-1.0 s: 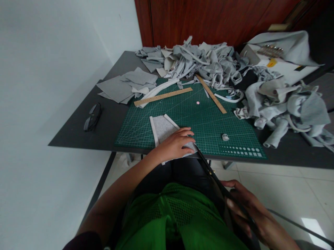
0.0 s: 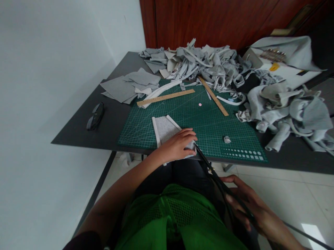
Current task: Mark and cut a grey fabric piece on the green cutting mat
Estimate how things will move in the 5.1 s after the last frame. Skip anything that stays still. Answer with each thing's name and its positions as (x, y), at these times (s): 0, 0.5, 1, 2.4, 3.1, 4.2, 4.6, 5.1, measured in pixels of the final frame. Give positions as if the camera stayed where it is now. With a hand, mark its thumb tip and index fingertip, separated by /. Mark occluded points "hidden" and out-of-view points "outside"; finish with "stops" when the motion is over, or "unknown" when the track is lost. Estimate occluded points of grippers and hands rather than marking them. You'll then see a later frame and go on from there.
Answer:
right hand: (225, 192)/(221, 183) (226, 192)/(220, 185) (226, 192)/(219, 185) (226, 192)/(222, 185) (228, 186)/(221, 180) stops

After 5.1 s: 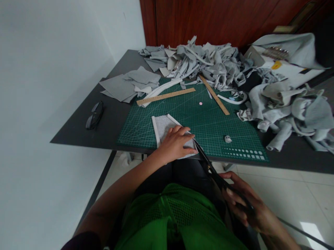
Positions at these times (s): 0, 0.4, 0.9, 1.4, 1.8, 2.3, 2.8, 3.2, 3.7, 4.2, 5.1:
large black scissors: (218, 178) (215, 172) (215, 173) (215, 174) (215, 174) (213, 168) (212, 167) (212, 168) (211, 169) (211, 169) (209, 162)
left hand: (196, 153)/(194, 138) (195, 153)/(192, 135) (195, 153)/(191, 136) (194, 153)/(191, 136) (194, 153)/(191, 136) (195, 153)/(193, 133) (195, 152)/(192, 129) (195, 152)/(192, 129) (195, 152)/(192, 129) (195, 152)/(193, 130) (194, 153)/(190, 127)
right hand: (226, 186)/(219, 179) (222, 181)/(217, 173) (225, 181)/(217, 174) (223, 181)/(217, 174) (221, 184)/(215, 175) (220, 176)/(216, 170) (222, 175)/(215, 171) (221, 176)/(215, 171) (217, 177)/(212, 172) (217, 178)/(212, 172) (217, 170)/(212, 166)

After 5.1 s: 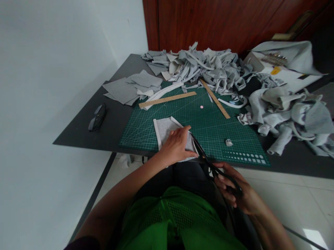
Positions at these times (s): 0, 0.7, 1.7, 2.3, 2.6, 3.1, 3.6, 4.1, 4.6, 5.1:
left hand: (196, 156)/(192, 130) (197, 155)/(191, 134) (197, 158)/(191, 135) (189, 141)/(192, 137) (189, 141)/(192, 133) (190, 143)/(190, 135) (190, 144)/(190, 135) (190, 144)/(189, 134) (190, 144)/(188, 137) (190, 144)/(191, 135)
right hand: (219, 174)/(214, 170) (217, 174)/(212, 170) (218, 178)/(214, 173) (218, 176)/(214, 171) (222, 174)/(216, 169) (219, 175)/(214, 171) (216, 179)/(213, 173) (211, 176)/(210, 170) (215, 185)/(215, 176) (212, 182)/(210, 172)

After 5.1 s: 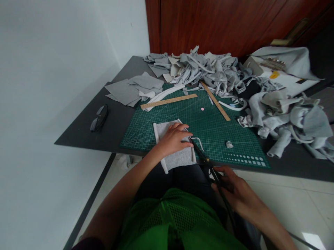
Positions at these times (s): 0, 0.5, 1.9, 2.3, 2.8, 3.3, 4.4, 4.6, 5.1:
large black scissors: (212, 170) (209, 168) (208, 170) (208, 170) (208, 170) (209, 170) (209, 167) (207, 163) (208, 164)
left hand: (191, 146)/(192, 137) (191, 146)/(188, 135) (192, 145)/(190, 135) (192, 146)/(191, 136) (192, 146)/(191, 135) (192, 145)/(190, 132) (192, 146)/(192, 133) (192, 145)/(191, 128) (192, 146)/(188, 133)
right hand: (213, 183)/(211, 173) (210, 180)/(209, 171) (210, 179)/(208, 173) (210, 179)/(207, 172) (211, 179)/(208, 172) (211, 178)/(208, 173) (213, 174)/(210, 169) (212, 170)/(210, 167) (213, 171)/(211, 168)

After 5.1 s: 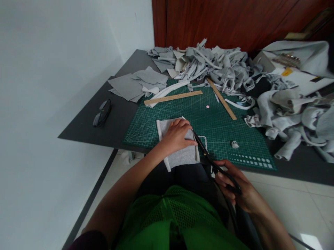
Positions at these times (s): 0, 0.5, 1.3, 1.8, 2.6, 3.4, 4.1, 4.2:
left hand: (196, 144)/(192, 131) (195, 144)/(193, 131) (196, 144)/(194, 128) (195, 144)/(192, 126) (195, 144)/(192, 122) (196, 145)/(193, 128) (196, 144)/(191, 124) (196, 144)/(191, 125)
right hand: (217, 171)/(215, 167) (214, 173)/(212, 167) (214, 173)/(213, 168) (213, 167)/(212, 163) (213, 167)/(211, 163) (216, 168)/(213, 166) (211, 168)/(210, 163) (212, 167)/(210, 163)

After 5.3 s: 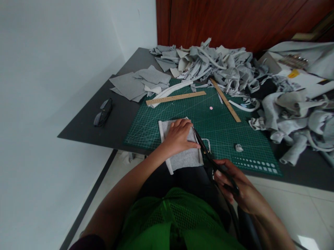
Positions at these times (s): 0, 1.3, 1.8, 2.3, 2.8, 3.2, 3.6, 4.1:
large black scissors: (212, 162) (212, 164) (212, 164) (212, 163) (219, 188) (220, 192) (213, 184) (213, 176)
grey fabric piece with rolled edges: (181, 144) (181, 144) (181, 144) (181, 144) (178, 155) (179, 149) stops
right hand: (216, 170)/(214, 166) (215, 172)/(212, 166) (213, 172)/(212, 167) (215, 170)/(215, 166) (224, 199)/(218, 190) (223, 205)/(218, 194) (213, 190)/(211, 183) (220, 185)/(214, 179)

